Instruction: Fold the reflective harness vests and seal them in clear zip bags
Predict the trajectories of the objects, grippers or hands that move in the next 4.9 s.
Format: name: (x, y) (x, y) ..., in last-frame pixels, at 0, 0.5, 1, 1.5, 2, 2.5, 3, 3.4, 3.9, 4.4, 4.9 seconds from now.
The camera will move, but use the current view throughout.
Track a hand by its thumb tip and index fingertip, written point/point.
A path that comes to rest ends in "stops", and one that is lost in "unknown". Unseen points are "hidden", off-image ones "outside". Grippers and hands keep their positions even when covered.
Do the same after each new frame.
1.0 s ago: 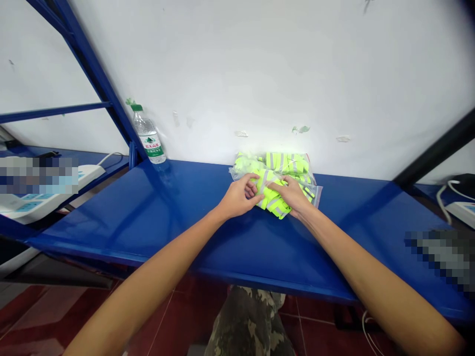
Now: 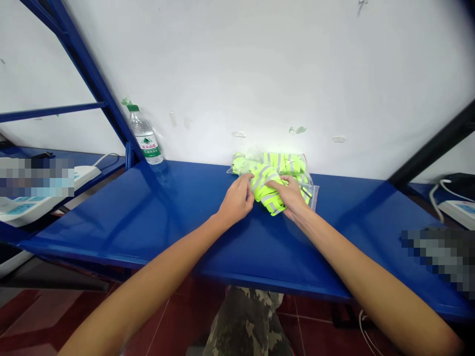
neon yellow reflective harness vest: (268, 190) (268, 194) (266, 196) (260, 188) (254, 185) (248, 180) (252, 187) (248, 181) stops
clear zip bag: (251, 170) (250, 176) (251, 179) (251, 182) (249, 181) (247, 180) (251, 187) (248, 183) (249, 183) (247, 182) (249, 186)
left hand: (250, 194)/(257, 179) (265, 202)/(267, 183) (273, 216)/(268, 178) (260, 201)/(258, 170) (257, 191)/(250, 163) (245, 189)/(244, 171) (259, 195)/(254, 178) (248, 190)/(245, 175) (244, 194)/(250, 178) (254, 207)/(263, 197) (270, 179)/(276, 169)
right hand: (264, 183)/(277, 177) (267, 180)/(277, 178) (263, 180)/(269, 180) (265, 180)/(266, 182) (262, 187)/(265, 182) (258, 190)/(258, 184) (265, 186)/(262, 186) (262, 188)/(260, 190) (269, 187)/(262, 184) (271, 187)/(270, 183) (274, 183)/(275, 176)

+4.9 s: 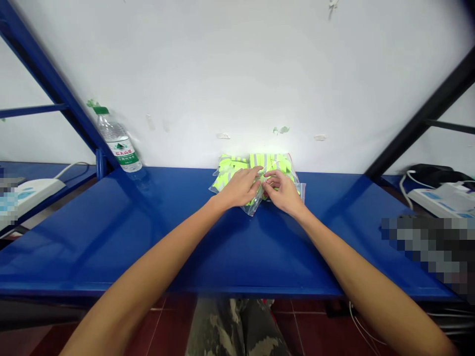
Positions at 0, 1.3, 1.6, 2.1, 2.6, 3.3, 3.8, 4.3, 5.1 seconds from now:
neon yellow reflective harness vest: (235, 188) (236, 202) (230, 196) (230, 199) (230, 200) (234, 201) stops
clear zip bag: (237, 190) (235, 201) (227, 195) (227, 198) (228, 198) (232, 200) stops
left hand: (258, 182)/(264, 171) (251, 182)/(250, 164) (244, 172)/(243, 153) (247, 175)/(246, 159) (250, 179)/(246, 164) (255, 183)/(246, 153) (255, 182)/(242, 147) (257, 184)/(248, 150) (253, 185)/(245, 154)
right hand: (262, 185)/(263, 178) (253, 190)/(259, 182) (251, 190)/(252, 189) (251, 190)/(248, 192) (254, 190)/(253, 195) (253, 189)/(255, 183) (253, 188)/(259, 182) (253, 186)/(260, 181) (253, 192)/(257, 183)

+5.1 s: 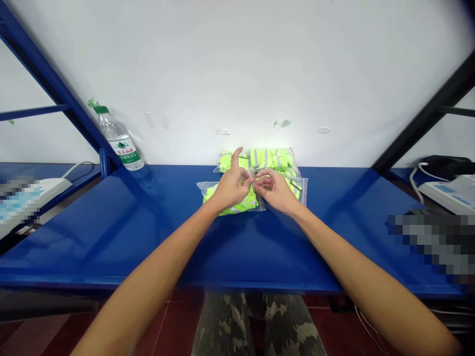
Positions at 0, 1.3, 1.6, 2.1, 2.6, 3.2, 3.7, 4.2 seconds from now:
neon yellow reflective harness vest: (232, 199) (233, 199) (231, 200) (231, 199) (226, 196) (237, 189) (242, 184) (242, 182)
clear zip bag: (231, 198) (230, 198) (229, 199) (229, 198) (224, 195) (235, 189) (241, 184) (241, 183)
left hand: (252, 181)/(244, 149) (250, 180)/(249, 159) (251, 186)/(253, 163) (249, 182)/(251, 161) (241, 175)/(241, 158) (259, 203)/(251, 175) (262, 197)/(267, 185) (267, 210)/(265, 210)
right hand: (253, 187)/(257, 179) (254, 193)/(263, 183) (251, 189)/(262, 184) (254, 193)/(258, 188) (253, 197)/(252, 195) (265, 187)/(271, 181) (278, 197)/(276, 196) (272, 209)/(274, 210)

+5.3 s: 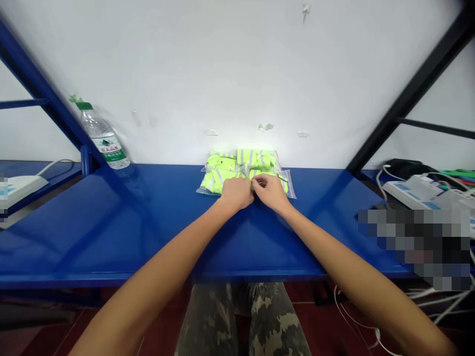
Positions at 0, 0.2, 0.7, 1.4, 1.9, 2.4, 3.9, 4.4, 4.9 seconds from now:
neon yellow reflective harness vest: (223, 183) (222, 181) (222, 181) (225, 184) (236, 182) (240, 192) (238, 214) (240, 205) (243, 194)
clear zip bag: (223, 183) (222, 181) (222, 181) (226, 186) (231, 181) (233, 189) (177, 203) stops
clear zip bag: (276, 183) (276, 183) (276, 183) (276, 183) (276, 183) (276, 183) (274, 181) (280, 176) (285, 186)
left hand: (249, 190)/(244, 189) (250, 189)/(245, 189) (251, 187)/(248, 191) (256, 188)/(248, 194) (245, 176)/(243, 184) (232, 170)/(231, 174) (243, 201)/(234, 183) unknown
right hand: (253, 183)/(250, 184) (250, 187)/(249, 185) (249, 184)/(252, 183) (248, 197)/(257, 184) (259, 190)/(263, 189) (249, 196)/(252, 191) (290, 182)/(292, 176) (292, 168)/(295, 170) (242, 187)/(244, 192)

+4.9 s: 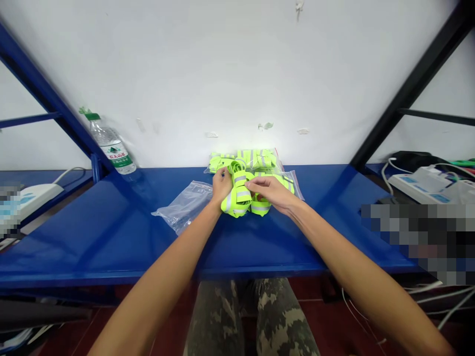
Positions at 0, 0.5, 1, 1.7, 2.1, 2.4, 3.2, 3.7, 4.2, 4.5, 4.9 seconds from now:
neon yellow reflective harness vest: (243, 194) (241, 196) (243, 195) (249, 193) (249, 194) (247, 193) (248, 192) (239, 190) (247, 216) (260, 210) (264, 218)
neon yellow reflective harness vest: (281, 183) (281, 183) (281, 183) (281, 183) (281, 183) (281, 183) (281, 183) (281, 183) (272, 179) (271, 162) (263, 186)
clear zip bag: (284, 184) (284, 184) (284, 184) (284, 184) (284, 184) (284, 184) (284, 184) (284, 184) (276, 179) (272, 154) (262, 183)
right hand: (242, 187)/(245, 191) (242, 200)/(248, 188) (246, 199)/(253, 184) (247, 196)/(255, 176) (249, 197)/(254, 176) (251, 195)/(252, 179) (247, 196)/(251, 171) (242, 208)/(241, 180) (291, 175)/(297, 172) (277, 143)/(282, 137) (251, 183)/(258, 182)

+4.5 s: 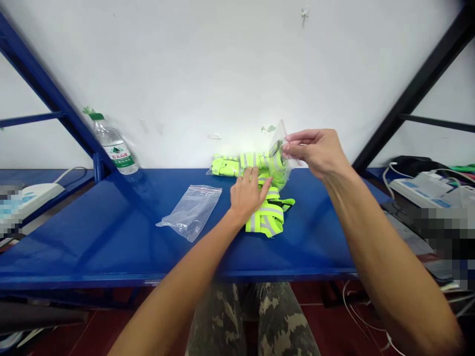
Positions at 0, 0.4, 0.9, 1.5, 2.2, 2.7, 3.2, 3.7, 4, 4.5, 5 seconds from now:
neon yellow reflective harness vest: (265, 212) (268, 223) stops
neon yellow reflective harness vest: (277, 164) (269, 188) (271, 189) (280, 191) (293, 175) (244, 196) (270, 184) (272, 184) (264, 191) (261, 193) (260, 196)
clear zip bag: (279, 156) (268, 186) (273, 186) (283, 188) (300, 171) (252, 194) (204, 205) (192, 192) stops
left hand: (270, 179)/(261, 170) (262, 173)/(260, 182) (274, 179)/(269, 187) (282, 186)/(278, 193) (275, 155)/(281, 162) (217, 155)/(215, 143) (202, 174)/(198, 166) (271, 202)/(268, 166) (265, 193)/(258, 171) (257, 184)/(256, 172) (254, 185)/(256, 172)
right hand: (283, 146)/(288, 139) (256, 185)/(263, 184) (267, 189)/(273, 191) (276, 188)/(279, 190) (335, 141)/(340, 144) (258, 202)/(251, 193) (290, 162)/(286, 162) (296, 167)/(296, 156) (276, 186)/(264, 179) (271, 189)/(261, 178) (270, 193)/(261, 186)

